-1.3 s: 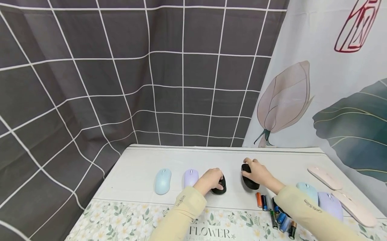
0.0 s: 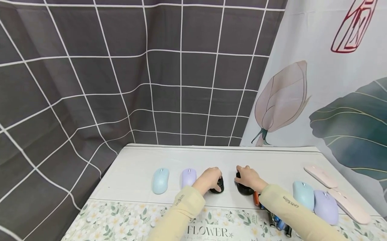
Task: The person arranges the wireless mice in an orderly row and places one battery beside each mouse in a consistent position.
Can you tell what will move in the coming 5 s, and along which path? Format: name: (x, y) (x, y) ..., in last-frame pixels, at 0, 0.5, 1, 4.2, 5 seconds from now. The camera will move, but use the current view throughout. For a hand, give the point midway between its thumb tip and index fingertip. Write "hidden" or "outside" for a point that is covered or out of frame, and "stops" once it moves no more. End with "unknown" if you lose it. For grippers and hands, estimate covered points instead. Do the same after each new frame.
flat pink wireless mouse: (349, 206) (349, 206) (349, 206) hidden (287, 176)
left hand: (222, 186) (222, 187) (223, 187) (161, 182) (161, 182)

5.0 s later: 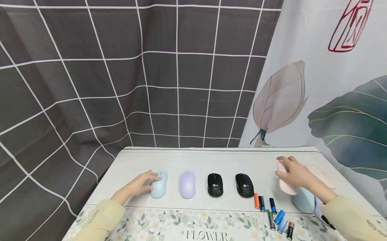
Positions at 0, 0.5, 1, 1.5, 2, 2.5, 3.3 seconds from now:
flat pink wireless mouse: (286, 178) (254, 184) (214, 195) (173, 210) (153, 224) (152, 226) (149, 229)
right hand: (281, 166) (248, 174) (210, 185) (168, 200) (146, 214) (145, 217) (142, 222)

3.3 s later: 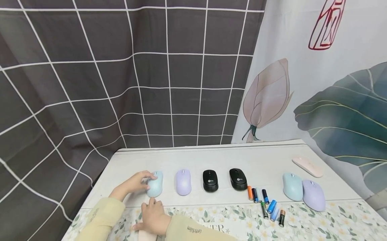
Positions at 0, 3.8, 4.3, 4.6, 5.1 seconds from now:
lavender wireless mouse: (314, 195) hidden (301, 181) (285, 178) (260, 173)

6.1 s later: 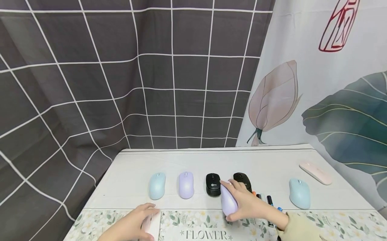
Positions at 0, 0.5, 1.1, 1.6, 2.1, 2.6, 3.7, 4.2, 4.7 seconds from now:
lavender wireless mouse: (229, 200) (215, 207) (193, 216) (182, 222) (180, 223) (180, 224) (184, 224) stops
left hand: (157, 227) (155, 230) (156, 230) (155, 230) (155, 230) (155, 230) (153, 229) (173, 218) (191, 229)
right hand: (225, 200) (210, 209) (189, 218) (178, 230) (175, 231) (177, 231) (195, 198) (226, 176) (271, 155)

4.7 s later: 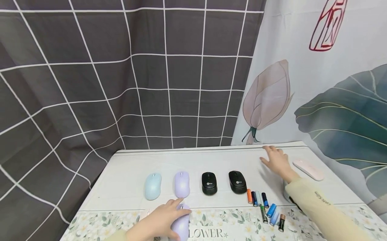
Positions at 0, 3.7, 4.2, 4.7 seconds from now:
flat pink wireless mouse: (308, 170) hidden (275, 159) (255, 167)

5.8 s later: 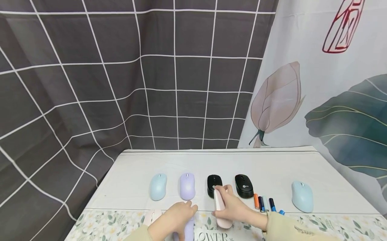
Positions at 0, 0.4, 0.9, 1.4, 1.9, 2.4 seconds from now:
flat pink wireless mouse: (221, 209) (218, 222) (218, 227) stops
right hand: (216, 202) (212, 216) (212, 221) (210, 221) (209, 221) (216, 205)

